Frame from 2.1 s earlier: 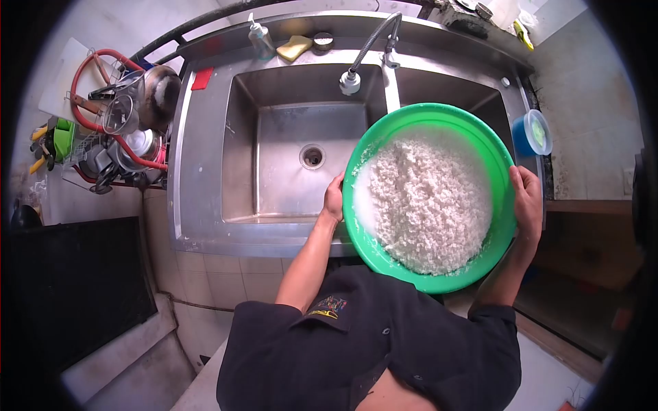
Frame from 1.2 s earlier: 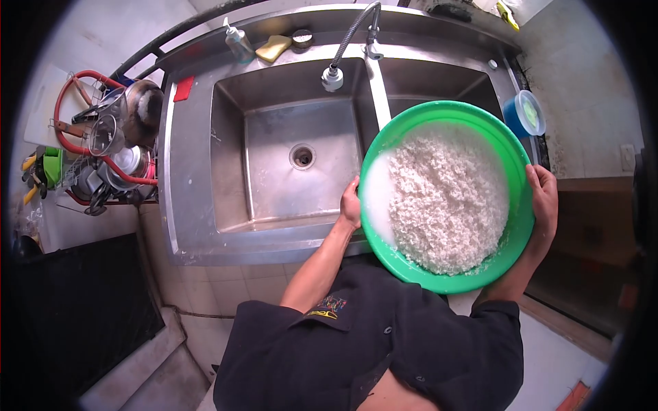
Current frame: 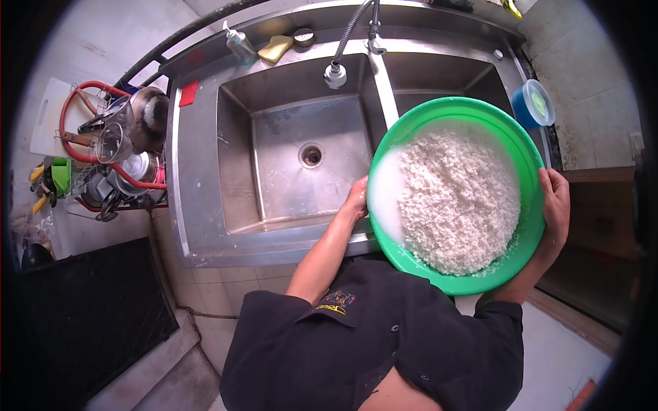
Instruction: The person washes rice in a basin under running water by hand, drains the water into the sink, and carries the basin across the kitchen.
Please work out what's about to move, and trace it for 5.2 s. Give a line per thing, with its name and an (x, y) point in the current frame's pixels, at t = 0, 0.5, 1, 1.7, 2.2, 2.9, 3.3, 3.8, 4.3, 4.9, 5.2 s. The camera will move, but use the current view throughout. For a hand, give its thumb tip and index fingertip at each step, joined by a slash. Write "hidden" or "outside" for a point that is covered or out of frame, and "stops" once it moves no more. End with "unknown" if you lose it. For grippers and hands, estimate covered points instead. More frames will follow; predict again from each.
left hand: (380, 180)/(386, 176) (378, 175)/(391, 176) (375, 174)/(391, 174) (371, 171)/(390, 170) (370, 171)/(390, 171) (369, 166)/(390, 164) stops

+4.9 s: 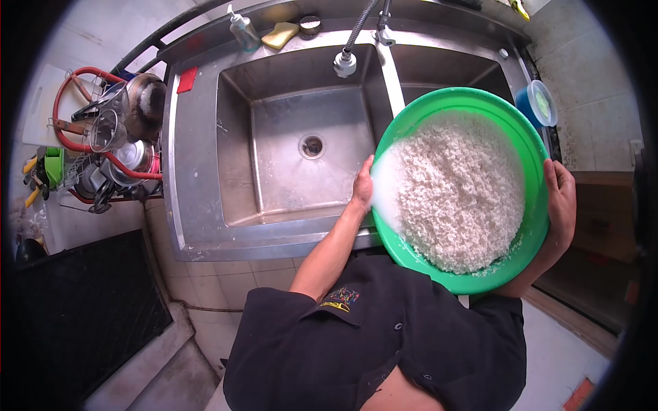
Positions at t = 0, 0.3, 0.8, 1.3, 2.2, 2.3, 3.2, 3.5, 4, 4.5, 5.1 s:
right hand: (548, 159)/(540, 175) (546, 158)/(540, 174) (545, 158)/(539, 171) (545, 155)/(543, 176) (539, 158)/(541, 158) (540, 157)/(544, 158) stops

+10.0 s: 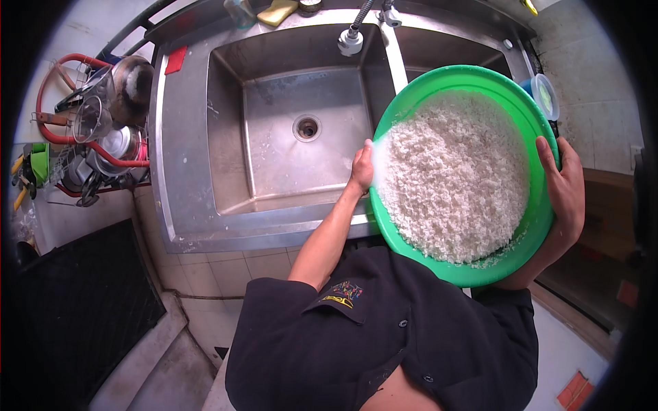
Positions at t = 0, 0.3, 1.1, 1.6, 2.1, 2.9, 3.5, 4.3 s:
green plastic basin of rice: (465, 176) (464, 176) (464, 175) (465, 175) (464, 175) (443, 168) (453, 130) (488, 176)
left hand: (366, 139)/(385, 153) (367, 140)/(386, 151) (366, 140)/(386, 151) (366, 140)/(386, 148) (367, 139)/(386, 143) (407, 90)/(400, 115) (314, 102)/(340, 105) (390, 140)/(408, 144)
right hand: (541, 137)/(548, 143) (542, 133)/(546, 143) (541, 135)/(550, 145) (541, 137)/(550, 141) (542, 139)/(552, 141) (492, 149)/(477, 150) (543, 98)/(535, 117) (568, 150)/(565, 168)

